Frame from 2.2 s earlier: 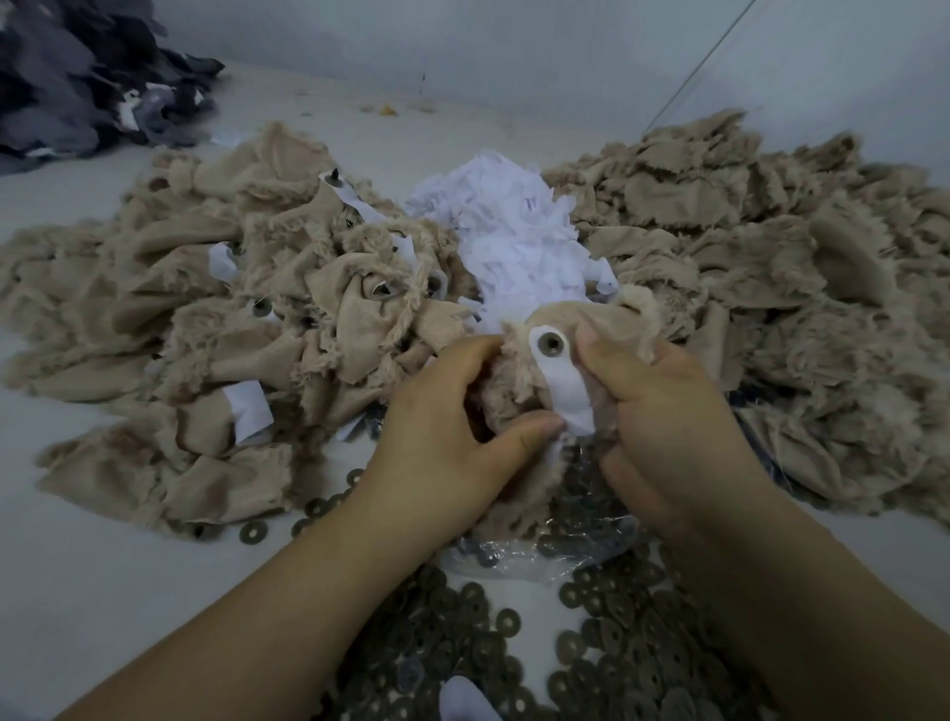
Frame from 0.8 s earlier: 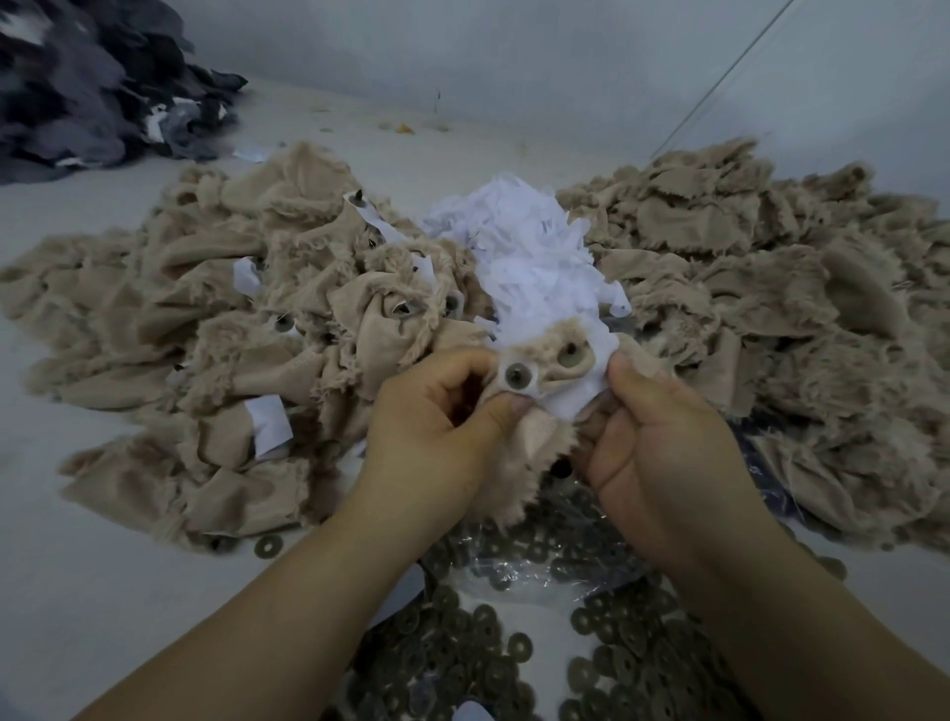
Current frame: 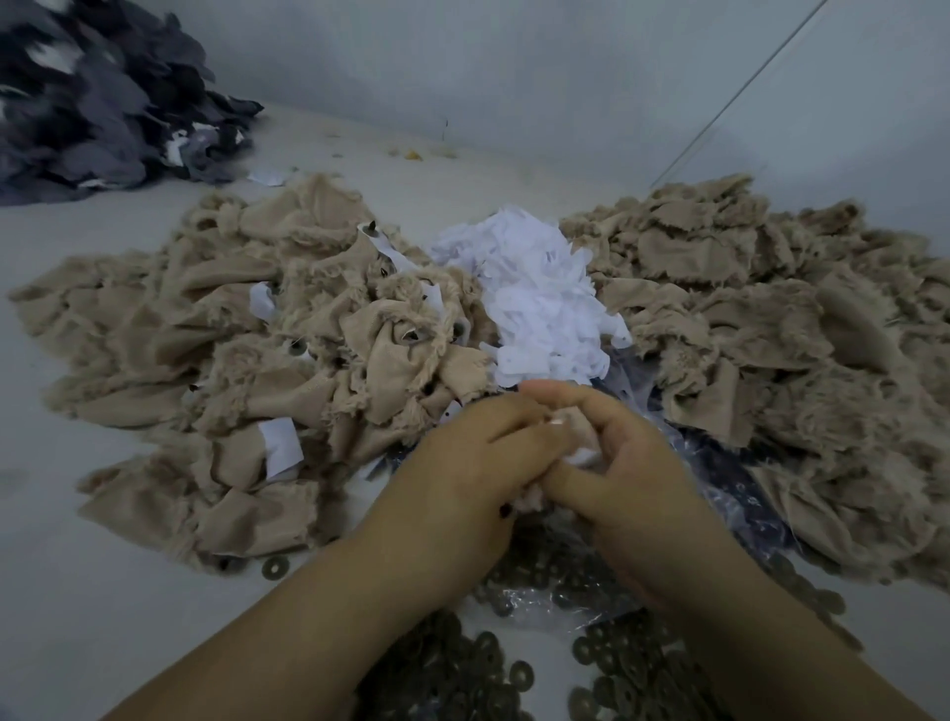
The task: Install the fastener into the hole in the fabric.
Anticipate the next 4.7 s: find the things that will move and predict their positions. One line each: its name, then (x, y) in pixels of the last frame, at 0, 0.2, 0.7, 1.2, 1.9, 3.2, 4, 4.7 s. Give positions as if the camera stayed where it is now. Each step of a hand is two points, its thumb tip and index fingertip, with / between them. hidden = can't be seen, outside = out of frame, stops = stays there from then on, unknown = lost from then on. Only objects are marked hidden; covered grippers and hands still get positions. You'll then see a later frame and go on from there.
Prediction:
tan plush fabric piece with white patches: (564, 446) (479, 315) (385, 259) (405, 285) (385, 316) stops
plain tan plush fabric piece: hidden hidden hidden (708, 367) (590, 417) (546, 452) (544, 470) (550, 473)
left hand: (529, 455)/(569, 424) (453, 288)/(453, 274) (445, 342)/(429, 331) (441, 400)/(455, 370) (565, 429)/(587, 355) (514, 383)/(527, 395) (524, 379)/(505, 427) (537, 391)/(525, 435)
right hand: (505, 460)/(516, 392) (534, 438)/(543, 385) (544, 432)/(543, 398) (657, 416)/(667, 391) (592, 416)/(572, 376) (595, 417)/(576, 423) (571, 402)/(529, 391) (566, 404)/(526, 400)

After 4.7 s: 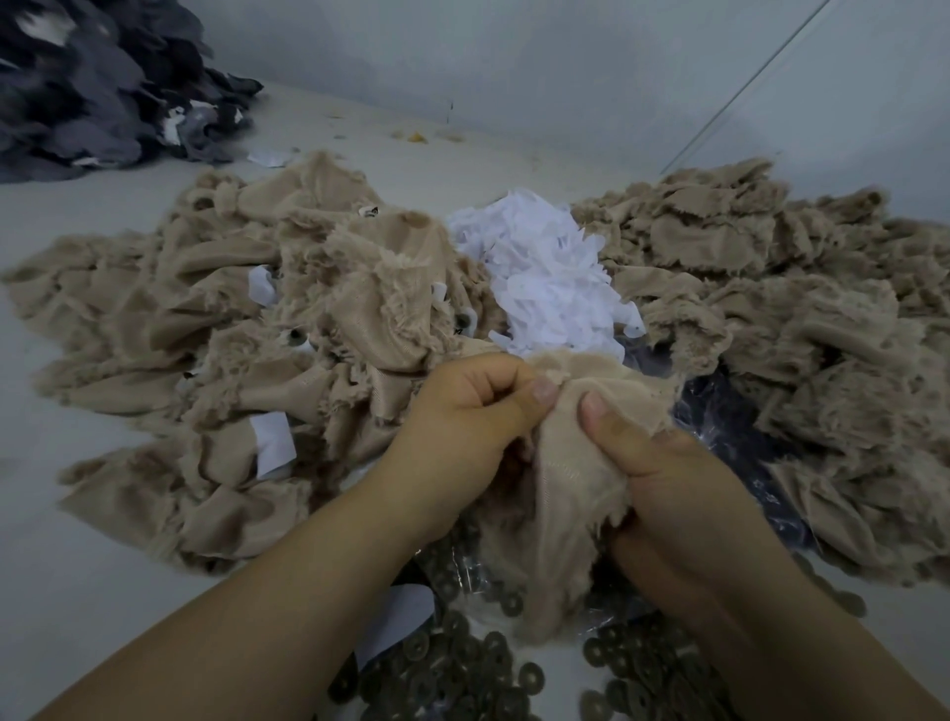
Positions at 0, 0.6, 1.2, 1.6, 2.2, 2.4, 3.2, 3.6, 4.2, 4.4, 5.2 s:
plain tan plush fabric piece: (564, 468) (579, 483) (580, 478) (586, 470) (584, 472) (584, 472) (581, 474) (580, 473) stops
left hand: (551, 382)/(538, 428) (553, 381)/(538, 433) (556, 377)/(553, 427) (557, 389)/(560, 421) (555, 390)/(558, 421) (562, 391)/(557, 422) (563, 395)/(557, 430) (557, 389)/(556, 420) (563, 387)/(563, 417) (565, 387)/(561, 417) (577, 420)/(567, 425)
right hand: (582, 396)/(538, 391) (565, 403)/(526, 405) (573, 394)/(519, 411) (700, 406)/(711, 432) (665, 432)/(657, 414) (670, 444)/(672, 441) (685, 411)/(698, 423) (630, 425)/(646, 461) (600, 427)/(592, 444) (597, 426)/(587, 453) (583, 432)/(568, 405)

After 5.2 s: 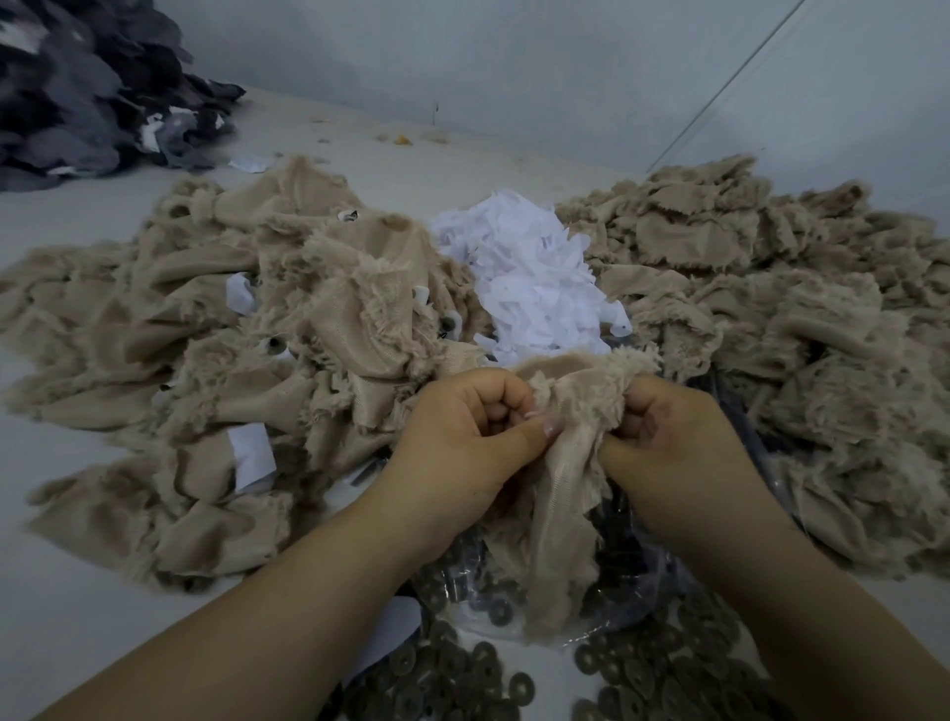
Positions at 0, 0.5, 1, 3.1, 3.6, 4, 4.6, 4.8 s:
plain tan plush fabric piece: (561, 473) (559, 470) (568, 488) hidden (565, 490) stops
right hand: (569, 435)/(554, 408) (581, 415)/(572, 440) (570, 407)/(565, 414) unknown

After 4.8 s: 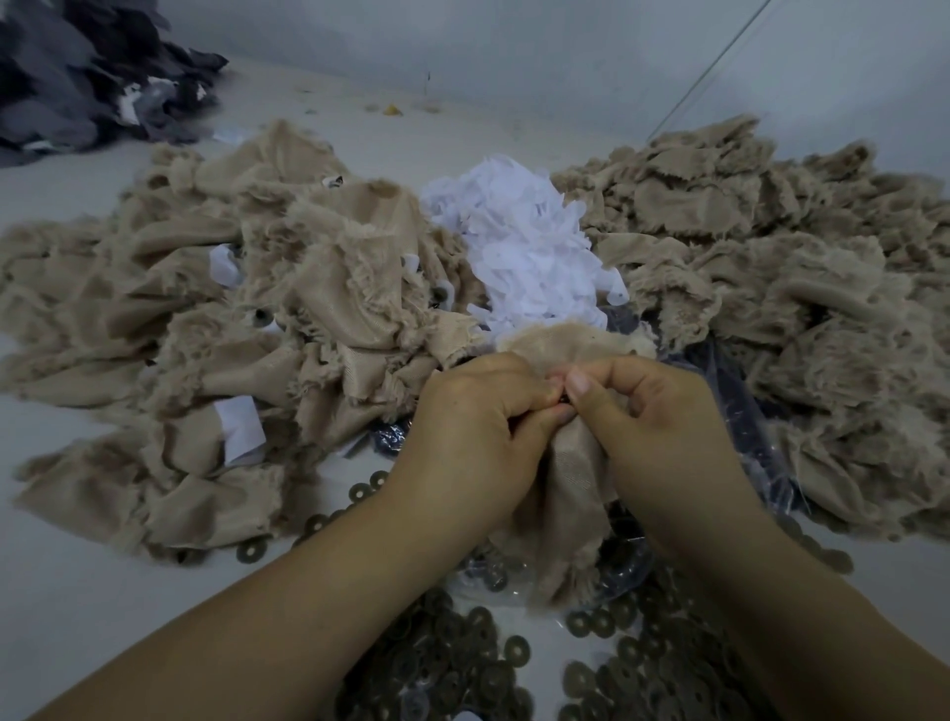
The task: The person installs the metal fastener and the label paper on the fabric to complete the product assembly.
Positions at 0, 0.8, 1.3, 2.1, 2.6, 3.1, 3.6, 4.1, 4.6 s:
plain tan plush fabric piece: (564, 461) (573, 435) (569, 436) (574, 432) (542, 406) (541, 410) (552, 414) (567, 431) (566, 438)
small black stud fastener: hidden (596, 329) hidden hidden (516, 328) (516, 329) (527, 329) (548, 344) (542, 349)
olive plastic washer: hidden (594, 336) hidden hidden hidden hidden hidden (548, 348) (542, 354)
left hand: (558, 397)/(557, 399) (537, 369)/(531, 398) (561, 373)/(524, 402) (549, 372)/(544, 399) (500, 337)/(511, 372) (499, 339)/(507, 369) (523, 342)/(525, 375) (551, 377)/(549, 397) (552, 387)/(542, 406)
right hand: (565, 373)/(548, 398) (594, 345)/(589, 322) (560, 379)/(578, 330) (562, 377)/(519, 379) unknown

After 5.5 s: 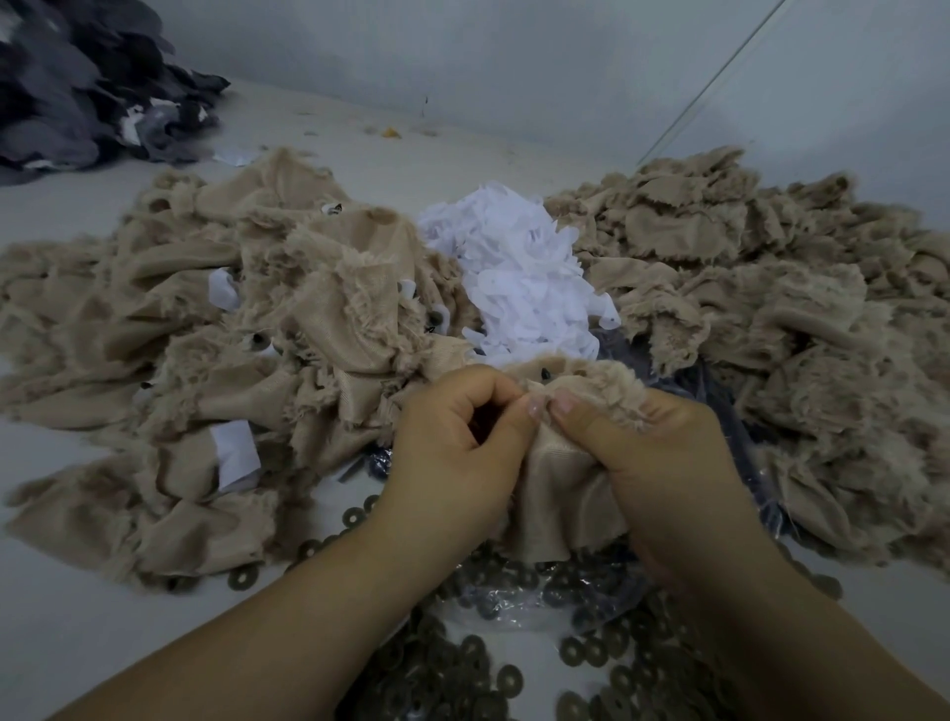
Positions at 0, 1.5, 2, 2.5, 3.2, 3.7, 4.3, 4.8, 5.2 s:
plain tan plush fabric piece: (564, 464) (561, 465) (556, 467) (565, 474) (568, 470) (553, 446) (557, 455) (557, 459) (563, 467)
small black stud fastener: (546, 373) (544, 372) hidden hidden (538, 364) (516, 356) (523, 371) (523, 375) (534, 383)
left hand: (538, 396)/(535, 427) (542, 400)/(548, 427) (531, 392)/(535, 422) (531, 389)/(520, 437) (533, 378)/(525, 437) (520, 381)/(520, 411) (539, 402)/(539, 424) (547, 407)/(541, 425) (551, 418)/(540, 444)
right hand: (559, 400)/(549, 383) (554, 412)/(517, 406) (544, 401)/(512, 399) (540, 406)/(504, 414) (556, 393)/(497, 404) (562, 406)/(517, 401) (548, 403)/(535, 385) (557, 419)/(542, 389) (542, 399)/(540, 415)

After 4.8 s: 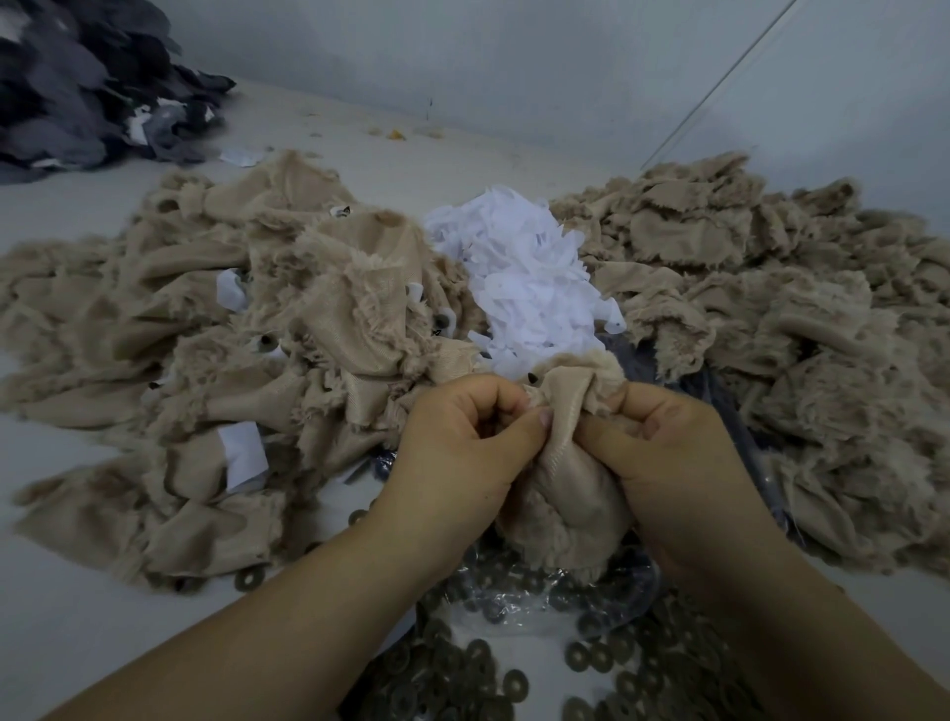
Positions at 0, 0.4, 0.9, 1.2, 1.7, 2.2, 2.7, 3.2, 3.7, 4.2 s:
plain tan plush fabric piece: (564, 464) (570, 471) (563, 477) (553, 475) (546, 475) (532, 447) (527, 426) stops
small black stud fastener: hidden hidden (553, 427) (555, 427) (555, 428) (512, 400) (515, 396) (517, 392) (519, 388) (520, 383)
left hand: (555, 412)/(548, 430) (558, 422)/(547, 448) (540, 421)/(528, 418) (510, 419)/(529, 415) (498, 318)/(519, 283) (503, 309)/(504, 313) (497, 319)/(494, 327) (514, 321)/(503, 326) (509, 340)/(509, 354) (486, 355)/(492, 356)
right hand: (565, 423)/(549, 394) (550, 404)/(547, 419) (559, 417)/(584, 363) (558, 414)/(554, 368) (556, 421)/(554, 363) (526, 380)/(524, 278) (508, 370)/(507, 321) (503, 365)/(514, 293) (526, 376)/(522, 304) (525, 370)/(525, 289)

